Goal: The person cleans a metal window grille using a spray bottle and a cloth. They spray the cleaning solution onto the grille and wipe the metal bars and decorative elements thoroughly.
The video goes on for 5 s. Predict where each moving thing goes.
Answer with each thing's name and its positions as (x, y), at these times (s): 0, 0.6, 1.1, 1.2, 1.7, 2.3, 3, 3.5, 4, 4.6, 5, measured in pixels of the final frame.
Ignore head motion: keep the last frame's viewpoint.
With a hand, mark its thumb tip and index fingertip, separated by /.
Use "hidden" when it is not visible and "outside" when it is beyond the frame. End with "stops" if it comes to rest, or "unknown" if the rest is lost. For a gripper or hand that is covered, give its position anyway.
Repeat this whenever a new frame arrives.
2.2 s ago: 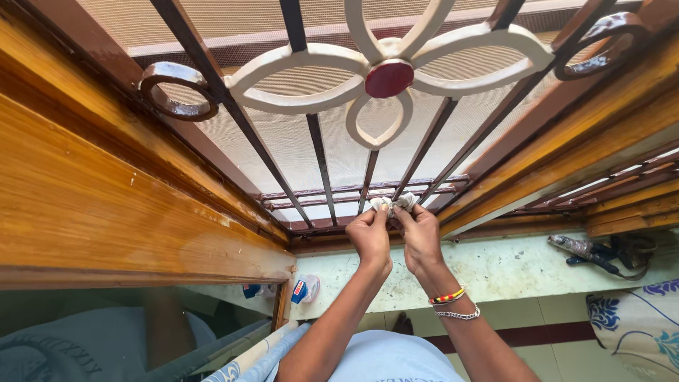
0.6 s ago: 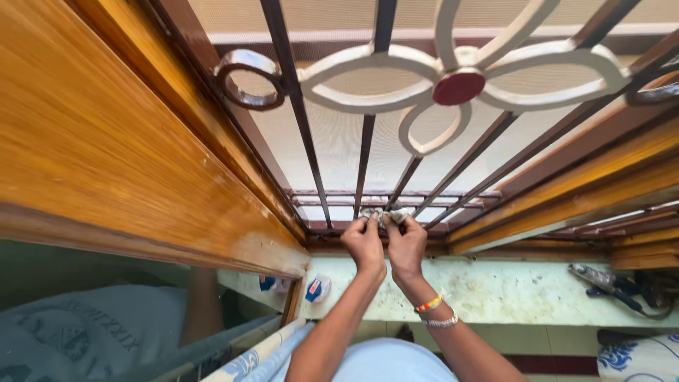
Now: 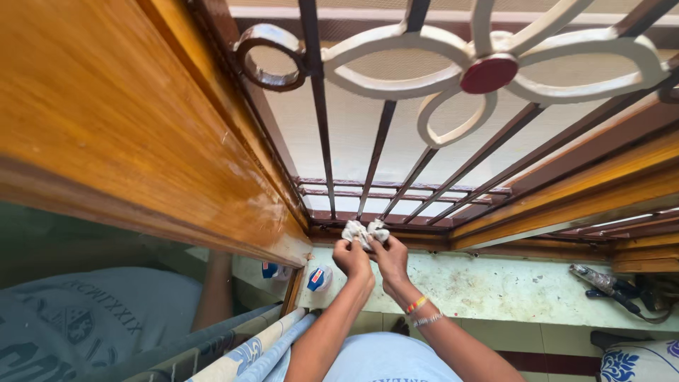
off-white cleaning cloth: (364, 232) (360, 221) (353, 232) (345, 230) (331, 222) (328, 221) (323, 200) (324, 173) (347, 221) (373, 164) (364, 194)
left hand: (358, 237)/(359, 241) (353, 225)/(354, 227) (346, 235)/(348, 239) (338, 235)/(338, 236) (329, 224)/(330, 221) (327, 224)/(321, 223) (322, 211)/(322, 209) (315, 188)/(318, 179) (341, 230)/(338, 225) (366, 184)/(373, 176) (360, 209)/(359, 203)
right hand: (371, 240)/(370, 236) (364, 227)/(360, 226) (359, 239)/(358, 235) (352, 238)/(351, 234) (339, 227)/(334, 226) (337, 228)/(334, 231) (335, 214)/(336, 214) (339, 191)/(352, 198) (359, 242)/(361, 228) (389, 190)/(391, 176) (378, 212)/(382, 208)

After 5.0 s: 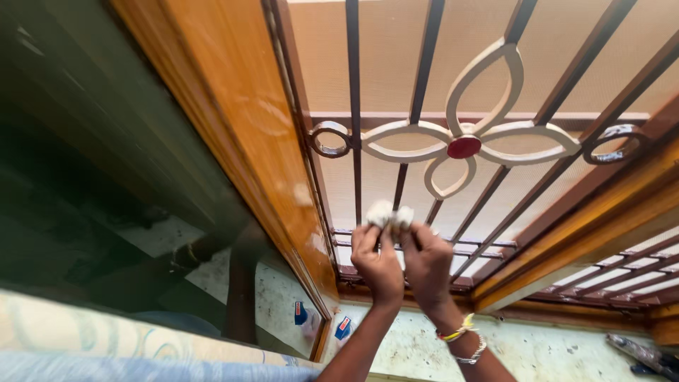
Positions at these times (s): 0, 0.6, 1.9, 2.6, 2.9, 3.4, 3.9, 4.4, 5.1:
off-white cleaning cloth: (389, 216) (427, 216) (441, 215) (517, 178) (503, 181) (459, 236) (582, 177) (518, 216) (633, 163)
left hand: (386, 229)/(386, 225) (424, 228)/(424, 222) (438, 228)/(440, 219) (501, 199)/(506, 176) (492, 209)/(504, 183) (448, 244)/(453, 235) (551, 202)/(565, 181) (504, 230)/(502, 233) (597, 199)/(592, 193)
right hand: (400, 230)/(403, 227) (441, 238)/(448, 230) (458, 223)/(463, 211) (519, 203)/(544, 173) (519, 192)/(532, 167) (472, 249)/(479, 227) (583, 197)/(611, 178) (525, 229)/(542, 218) (624, 190)/(658, 172)

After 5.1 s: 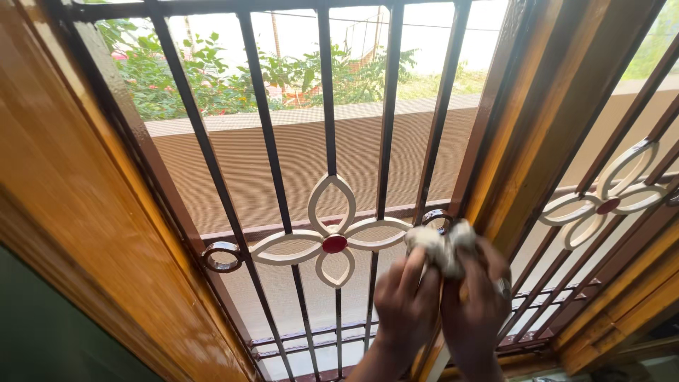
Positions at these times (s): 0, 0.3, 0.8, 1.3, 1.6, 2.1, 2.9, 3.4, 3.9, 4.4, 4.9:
off-white cleaning cloth: (441, 245) (431, 236) (434, 239) (413, 238) (389, 241) (335, 249) (320, 281) (342, 276) (372, 282) (373, 262) (366, 227)
left hand: (432, 275)/(427, 271) (430, 271)/(426, 266) (435, 263)/(428, 263) (409, 269)/(405, 265) (387, 261)/(384, 259) (340, 277)/(330, 273) (322, 299)/(317, 290) (342, 298)/(337, 285) (368, 309)/(366, 300) (382, 280)/(381, 275) (371, 258)/(368, 257)
right hand: (444, 265)/(455, 249) (434, 257)/(440, 231) (440, 248)/(440, 225) (421, 255)/(427, 231) (398, 248)/(397, 228) (350, 261)/(343, 240) (336, 296)/(334, 285) (357, 288)/(356, 269) (387, 294)/(391, 277) (402, 264)/(388, 247) (391, 250)/(386, 230)

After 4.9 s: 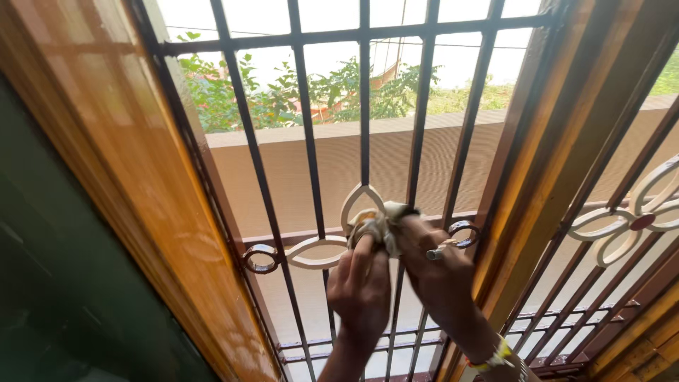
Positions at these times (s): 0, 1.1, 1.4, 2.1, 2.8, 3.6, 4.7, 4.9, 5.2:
off-white cleaning cloth: (380, 226) (288, 256) (279, 258) (266, 243) (217, 240) (165, 30) (214, 255) (253, 230) (283, 224)
left hand: (384, 255)/(382, 255) (294, 284)/(294, 281) (287, 291)/(283, 292) (285, 281)/(271, 273) (271, 279)/(210, 275) (250, 94)/(193, 47) (294, 315)/(240, 322) (288, 288)/(244, 269) (285, 267)/(257, 245)
right hand: (403, 248)/(399, 229) (312, 269)/(296, 256) (300, 282)/(281, 270) (278, 269)/(256, 247) (233, 274)/(206, 242) (215, 42)/(177, 3) (223, 257)/(203, 240) (263, 226)/(242, 206) (299, 223)/(282, 188)

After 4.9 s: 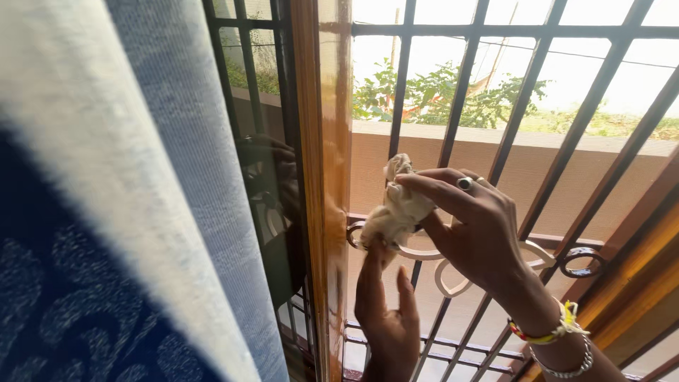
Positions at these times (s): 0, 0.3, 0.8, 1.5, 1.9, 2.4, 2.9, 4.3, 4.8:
off-white cleaning cloth: (394, 209) (423, 211) (475, 66) (449, 112) (430, 227) (503, 171) (505, 189) (507, 197) (488, 199)
left hand: (405, 273)/(372, 242) (410, 253)/(388, 224) (425, 146)/(417, 92) (423, 118)/(432, 87) (418, 242)/(415, 224) (469, 184)/(481, 158) (490, 202)/(493, 177) (480, 234)/(487, 211) (478, 233)/(485, 214)
right hand: (407, 208)/(398, 184) (443, 214)/(438, 176) (483, 95)/(495, 70) (464, 111)/(451, 88) (439, 245)/(432, 224) (518, 187)/(521, 161) (510, 202)/(509, 187) (514, 234)/(527, 201) (487, 235)/(508, 196)

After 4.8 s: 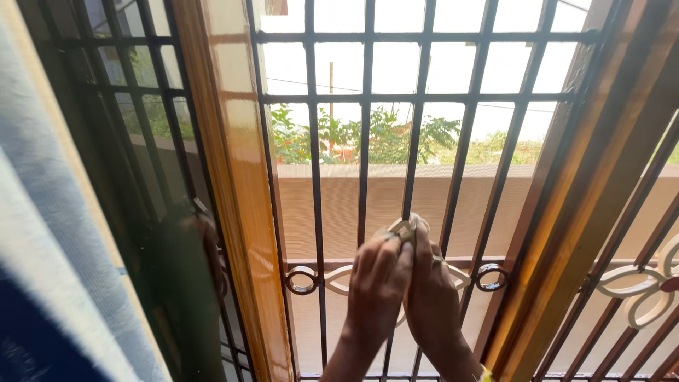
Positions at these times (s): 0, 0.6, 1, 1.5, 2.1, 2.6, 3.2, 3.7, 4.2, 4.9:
off-white cleaning cloth: (406, 229) (399, 268) (359, 287) (376, 274) (388, 311) (435, 297) (472, 290) (451, 276) (414, 318) (403, 317)
left hand: (403, 259)/(405, 242) (391, 289)/(390, 265) (351, 297)/(349, 280) (363, 294)/(362, 277) (377, 313)/(380, 294) (418, 330)/(416, 310) (453, 320)/(454, 301) (444, 312)/(443, 293) (415, 336)/(411, 324) (394, 337)/(394, 320)
right hand: (411, 260)/(421, 225) (404, 290)/(400, 262) (364, 300)/(363, 271) (383, 297)/(381, 258) (397, 320)/(400, 288) (430, 329)/(434, 300) (474, 310)/(480, 288) (455, 302)/(461, 286) (424, 329)/(427, 301) (404, 327)/(412, 307)

